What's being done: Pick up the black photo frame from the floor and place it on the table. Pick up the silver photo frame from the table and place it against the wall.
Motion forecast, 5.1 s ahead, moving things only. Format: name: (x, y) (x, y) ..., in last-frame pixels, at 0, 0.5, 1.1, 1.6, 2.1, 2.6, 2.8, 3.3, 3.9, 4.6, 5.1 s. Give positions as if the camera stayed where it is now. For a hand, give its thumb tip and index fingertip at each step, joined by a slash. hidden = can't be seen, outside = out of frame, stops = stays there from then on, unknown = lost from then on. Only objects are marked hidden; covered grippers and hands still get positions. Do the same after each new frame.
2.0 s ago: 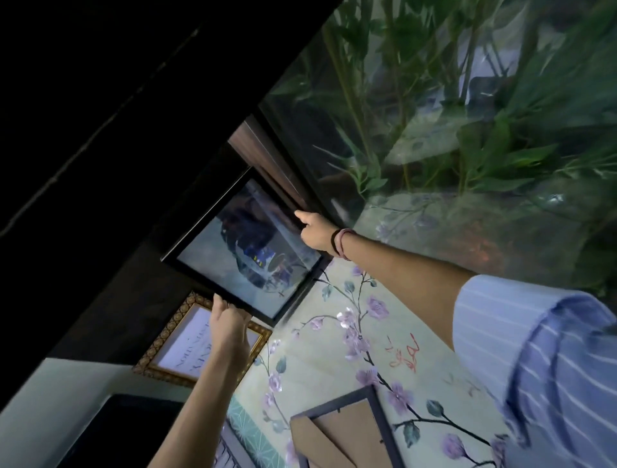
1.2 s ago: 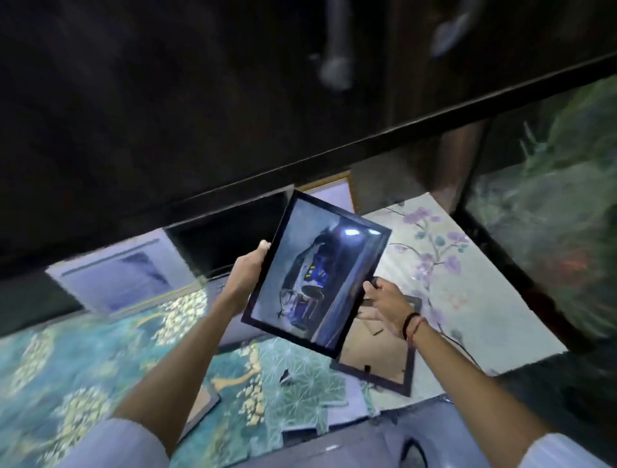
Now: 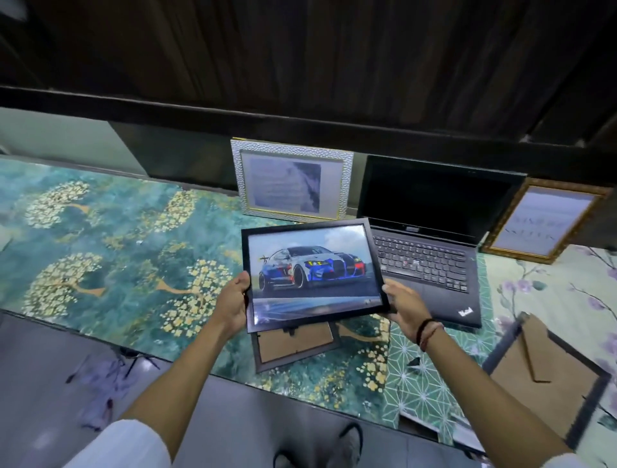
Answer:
black frame with blue car photo: (312, 273) (291, 273) (296, 270) stops
silver textured photo frame: (292, 183) (292, 183) (292, 183) (295, 184) (288, 189) (409, 240) (507, 256) outside outside outside outside
left hand: (247, 278)/(263, 282) (232, 266)/(237, 273) (227, 254)/(232, 259) (245, 193)/(247, 184) (223, 191)/(235, 181) (342, 206)/(354, 195) (465, 208)/(475, 185) outside outside outside outside
right hand: (385, 290)/(374, 282) (350, 300)/(348, 296) (348, 257)/(347, 257) (343, 195)/(342, 194) (349, 210)/(339, 198) (481, 302)/(473, 297) (559, 345)/(561, 345) outside outside outside outside

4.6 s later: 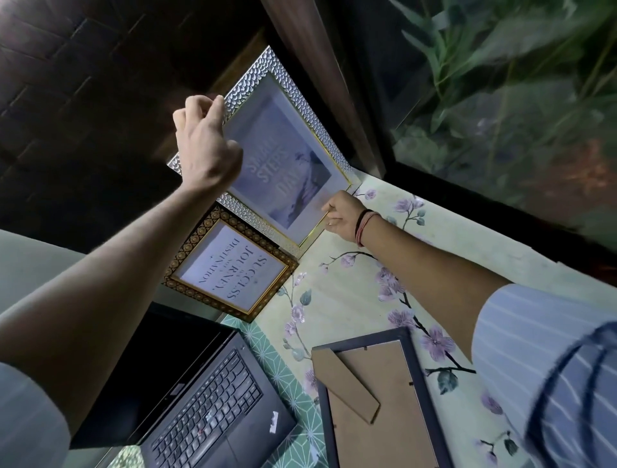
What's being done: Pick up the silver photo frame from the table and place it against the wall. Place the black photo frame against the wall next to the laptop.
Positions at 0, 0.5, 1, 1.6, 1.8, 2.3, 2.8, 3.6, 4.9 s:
silver textured photo frame: (273, 159) (272, 160) (289, 164) stops
left hand: (216, 145)/(220, 107) (221, 171)/(205, 127) (171, 317)/(153, 273) outside outside outside outside outside outside/(165, 458)
right hand: (327, 211)/(322, 209) (330, 235)/(327, 234) (257, 327)/(257, 330) outside outside outside outside outside/(111, 435) (226, 382)/(219, 380)

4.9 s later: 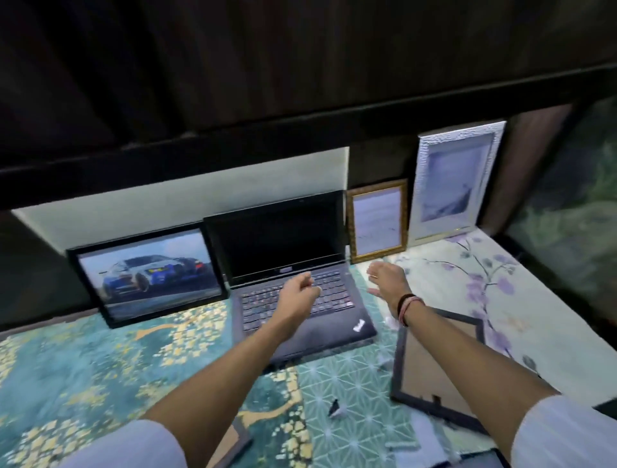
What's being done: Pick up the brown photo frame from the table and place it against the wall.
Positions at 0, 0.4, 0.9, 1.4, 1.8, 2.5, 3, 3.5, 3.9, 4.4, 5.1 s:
gold-brown 'Success is a Journey' frame: (378, 221) (378, 221) (367, 221) (368, 233) (364, 246) (214, 315) (73, 324) (54, 300) (61, 296) (58, 297) (68, 309)
left hand: (318, 292)/(319, 284) (371, 242)/(371, 235) (357, 235)/(353, 236) (361, 250)/(350, 248) (361, 271)/(363, 268) (140, 365)/(151, 354) (38, 395)/(35, 386) (37, 353)/(25, 358) (37, 340)/(56, 332) (39, 340)/(29, 337) (70, 380)/(75, 373)
right hand: (370, 270)/(368, 266) (412, 253)/(405, 249) (412, 253)/(408, 253) (417, 260)/(416, 262) (414, 268)/(409, 262) (244, 287)/(231, 296) (22, 300)/(1, 300) outside (24, 280)/outside (31, 288)/(6, 265) (88, 325)/(83, 311)

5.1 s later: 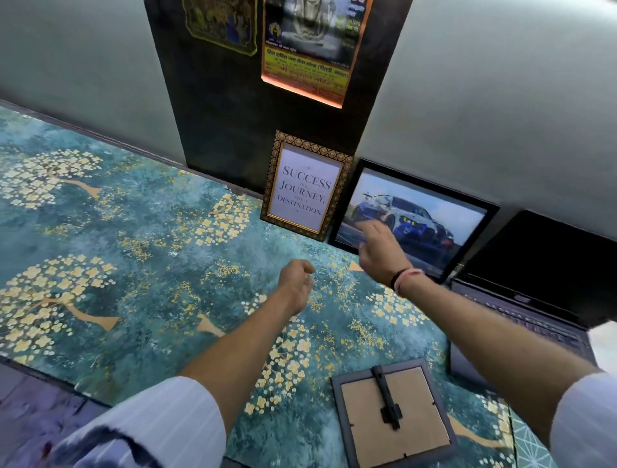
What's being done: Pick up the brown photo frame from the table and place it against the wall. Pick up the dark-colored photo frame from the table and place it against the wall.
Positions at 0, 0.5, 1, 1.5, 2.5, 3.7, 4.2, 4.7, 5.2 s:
left hand: (312, 276)/(317, 272) (421, 364)/(418, 358) outside outside outside outside outside outside outside
right hand: (368, 246)/(360, 227) (495, 393)/(486, 379) outside outside outside outside outside outside outside

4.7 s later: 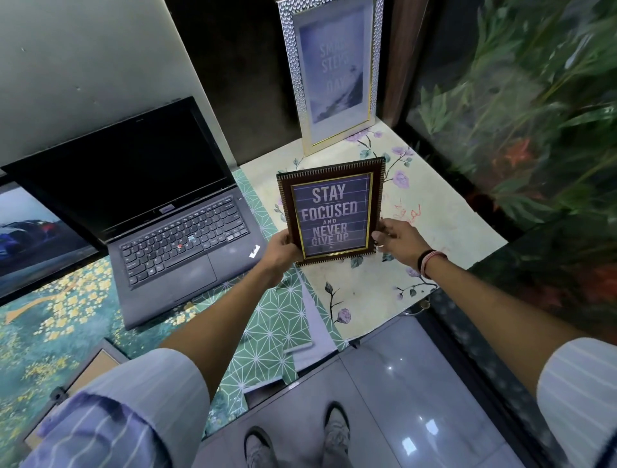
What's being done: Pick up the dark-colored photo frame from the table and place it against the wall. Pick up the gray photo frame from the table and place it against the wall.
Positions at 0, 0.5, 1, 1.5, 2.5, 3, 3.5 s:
gray-backed 'Great Things' frame: (85, 381) (85, 381) (85, 381) (85, 381) (85, 419) (44, 395) (30, 387)
left hand: (300, 259)/(311, 244) (295, 249)/(303, 230) (283, 267)/(283, 244) (125, 359)/(132, 347) (50, 417)/(58, 417) outside/(10, 414) outside
right hand: (373, 234)/(371, 229) (373, 238)/(370, 234) (365, 270)/(365, 274) (206, 341)/(206, 349) (150, 390)/(141, 365) (78, 362)/(74, 356) (82, 356)/(93, 332)

